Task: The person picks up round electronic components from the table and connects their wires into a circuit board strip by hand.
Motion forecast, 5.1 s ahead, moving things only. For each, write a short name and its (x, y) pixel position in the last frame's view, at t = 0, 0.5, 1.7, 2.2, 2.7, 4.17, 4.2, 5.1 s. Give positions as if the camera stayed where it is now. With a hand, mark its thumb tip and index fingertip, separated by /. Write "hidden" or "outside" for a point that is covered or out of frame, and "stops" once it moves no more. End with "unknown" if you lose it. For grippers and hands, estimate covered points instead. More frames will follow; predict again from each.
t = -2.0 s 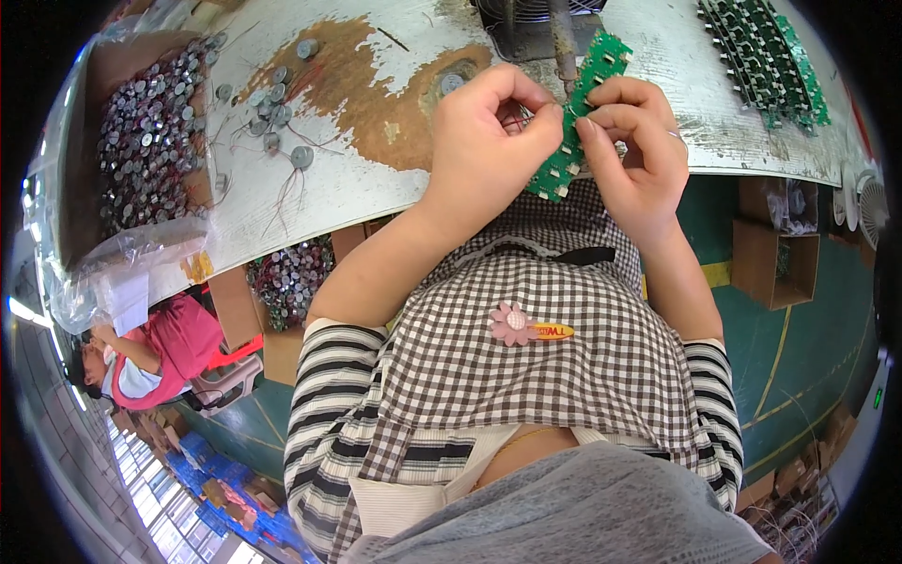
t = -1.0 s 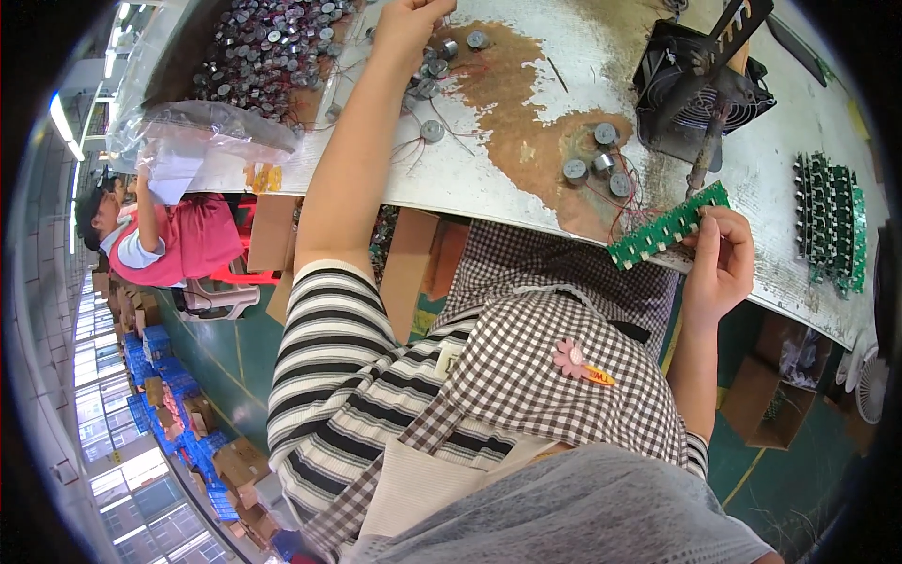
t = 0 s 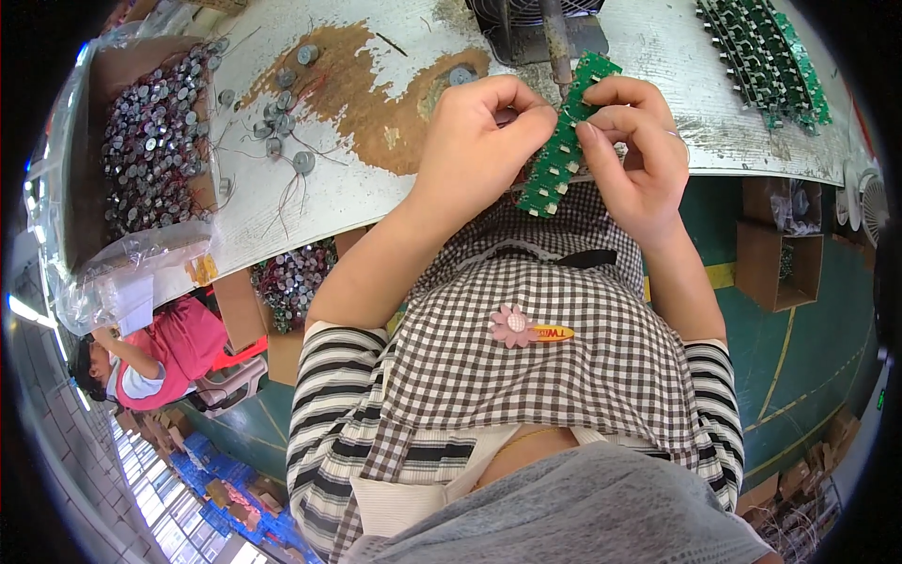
green circuit board strip: (568, 135) (565, 141) (554, 154) (549, 160) (545, 162) (555, 164) (556, 163) (562, 167)
round silver component with wires: (285, 79) (285, 79) hidden (457, 102) (499, 130) (509, 120) (509, 119) (479, 128)
left hand: (552, 118)/(547, 124) (551, 122)/(547, 124) (291, 47)/(285, 59) (466, 130)/(475, 124) (541, 121)/(532, 120) (549, 125)/(542, 125) (549, 124)/(543, 124) (300, 76)/(281, 81)
right hand: (583, 127)/(595, 125) (583, 134)/(595, 129) (611, 106)/(612, 108) (599, 131)/(609, 134) (579, 138)/(591, 133) (581, 126)/(589, 121) (580, 124)/(588, 119) (598, 114)/(601, 114)

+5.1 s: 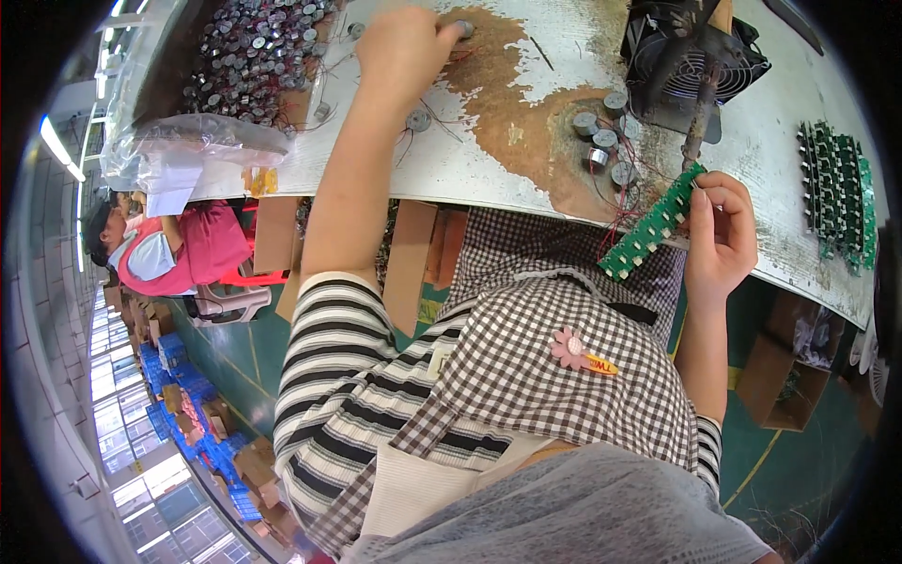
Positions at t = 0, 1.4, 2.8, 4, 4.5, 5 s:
round silver component with wires: (462, 30) (599, 125) (629, 163) (623, 163) (624, 172) hidden
left hand: (456, 39)/(435, 34) (597, 126)/(614, 100) (662, 182)/(654, 179) (664, 166)/(651, 170) (663, 169)/(649, 170) (594, 249)/(625, 241)
right hand: (699, 192)/(701, 193) (687, 195)/(696, 203) (681, 198)/(690, 200) (683, 199)/(693, 198) (679, 202)/(689, 204) (703, 194)/(707, 195)

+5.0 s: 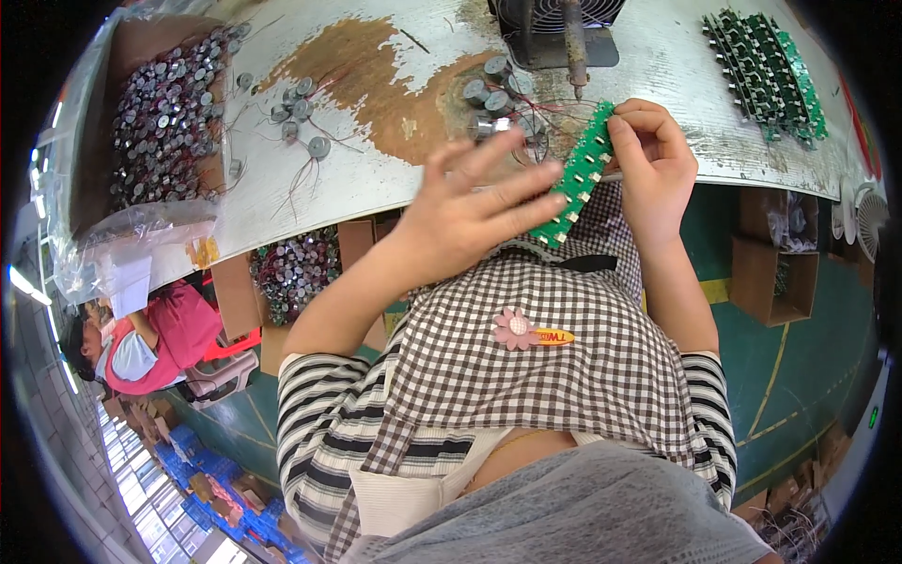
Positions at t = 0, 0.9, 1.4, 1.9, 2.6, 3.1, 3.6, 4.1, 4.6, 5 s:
green circuit board strip: (581, 172) (456, 140) (461, 136) (455, 110) (462, 93) (356, 197) hidden hidden hidden hidden
green circuit board strip: (731, 72) (731, 72) (731, 72) (731, 72) (731, 72) (731, 72) (731, 72) (682, 85) (592, 120) (564, 120)
left hand: (517, 218)/(546, 199) (435, 120)/(457, 115) (428, 107)/(457, 111) (419, 105)/(457, 115) (437, 108)/(471, 121) (375, 227)/(384, 230) (252, 289)/(243, 288) (572, 189)/(581, 189) (578, 147)/(580, 154) (564, 185)/(550, 170)
right hand: (613, 121)/(619, 121) (456, 152)/(457, 126) (481, 134)/(486, 121) (480, 104)/(497, 94) (512, 118)/(513, 125) (480, 195)/(473, 176) (739, 103)/(753, 102) (706, 135)/(717, 133) (601, 184)/(605, 180) (569, 193)/(566, 181)

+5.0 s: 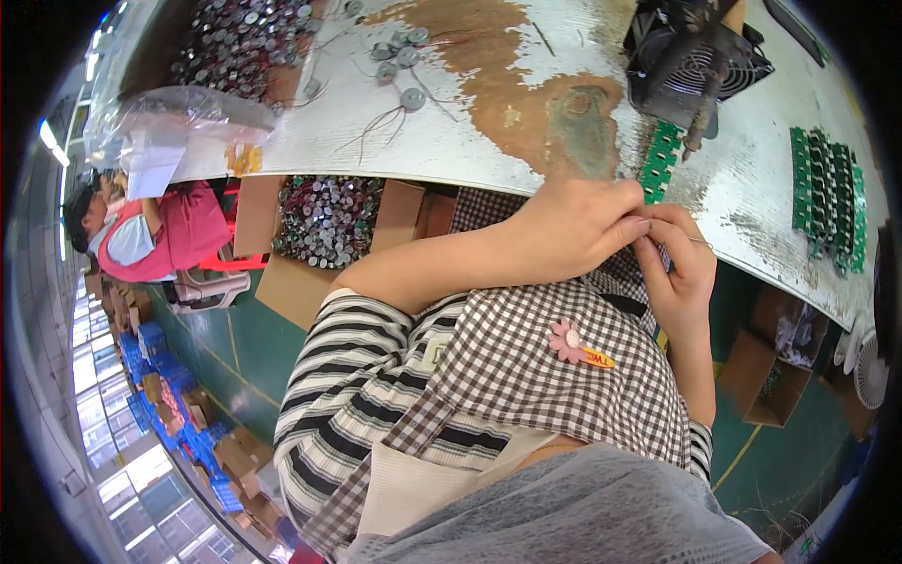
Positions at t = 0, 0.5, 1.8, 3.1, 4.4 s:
green circuit board strip: (658, 169) (714, 185) (717, 159) (721, 171) (712, 154)
handful of round silver components: hidden hidden outside (490, 24) (490, 24)
left hand: (643, 227)/(635, 209) (416, 74)/(393, 48) outside (378, 38)/(374, 19) (622, 151)/(624, 152)
right hand: (640, 235)/(642, 224) (717, 231)/(714, 233) (722, 192)/(717, 186) (708, 222)/(716, 232) (693, 205)/(695, 212)

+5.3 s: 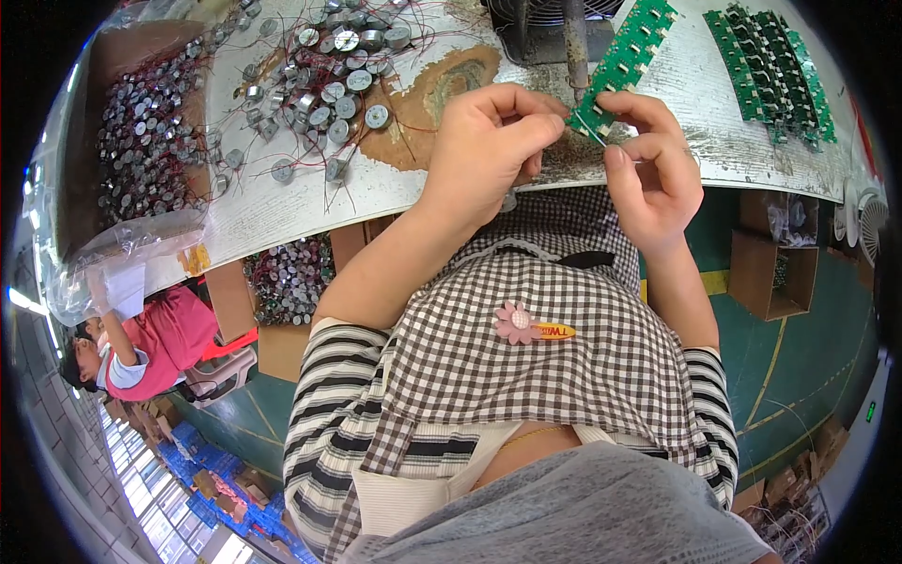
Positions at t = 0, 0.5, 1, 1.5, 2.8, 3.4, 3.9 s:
green circuit board strip: (623, 63) (631, 58) (625, 73) (626, 72) (610, 94) (621, 82) (622, 93)
round silver component with wires: (507, 202) (516, 195) hidden hidden (473, 36) stops
left hand: (559, 122)/(558, 122) (569, 117)/(565, 115) (564, 122)/(564, 117) (562, 116)/(558, 116) (530, 125)/(525, 119) (561, 124)/(553, 120) (562, 134)/(554, 129)
right hand: (608, 147)/(624, 152) (610, 139)/(627, 145) (607, 151)/(625, 157) (602, 150)/(618, 154) (597, 143)/(607, 145) (602, 146)/(616, 149) (604, 160)/(619, 160)

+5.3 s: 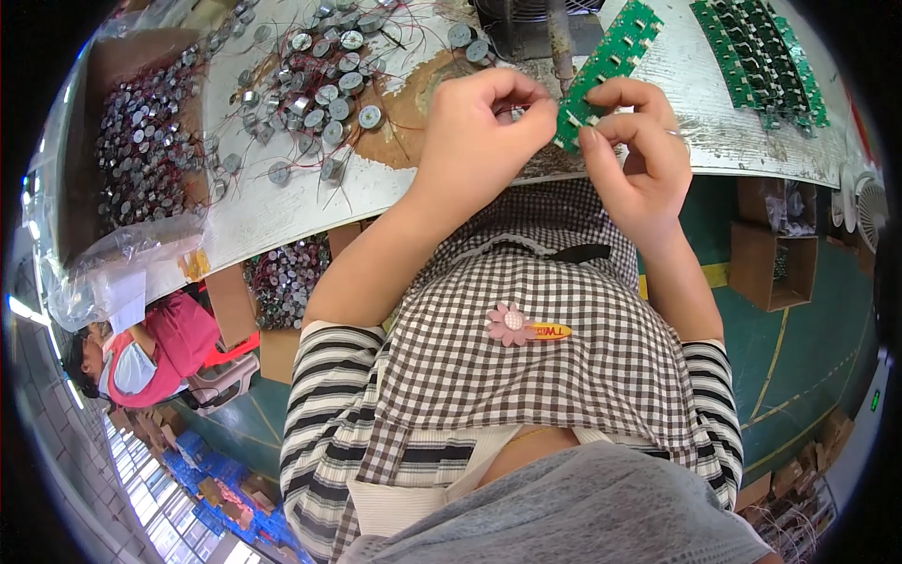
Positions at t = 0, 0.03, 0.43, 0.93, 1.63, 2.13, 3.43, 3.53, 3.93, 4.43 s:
green circuit board strip: (606, 72) (605, 75) (616, 103) (602, 105) (593, 101) (595, 92) (589, 93) (585, 99) (586, 118) (577, 122)
round silver component with wires: (507, 111) (508, 113) (490, 126) (466, 107) hidden hidden hidden hidden hidden hidden
round silver component with wires: hidden hidden hidden hidden hidden (501, 121) (504, 116) (505, 123) (466, 106) (466, 106)
left hand: (552, 108)/(544, 102) (550, 113)/(542, 105) (532, 104)/(525, 72) (452, 53)/(457, 37) (536, 129)/(528, 123) (552, 123)/(541, 117) (550, 109)/(538, 107) (548, 116)/(536, 114) (428, 29)/(418, 15) outside
right hand: (586, 131)/(598, 133) (585, 136)/(596, 138) (623, 118)/(626, 126) (616, 119)/(617, 125) (600, 132)/(606, 133) (594, 131)/(606, 135) (584, 125)/(594, 127) (581, 133)/(592, 132) (620, 120)/(619, 122) (606, 117)/(608, 121)

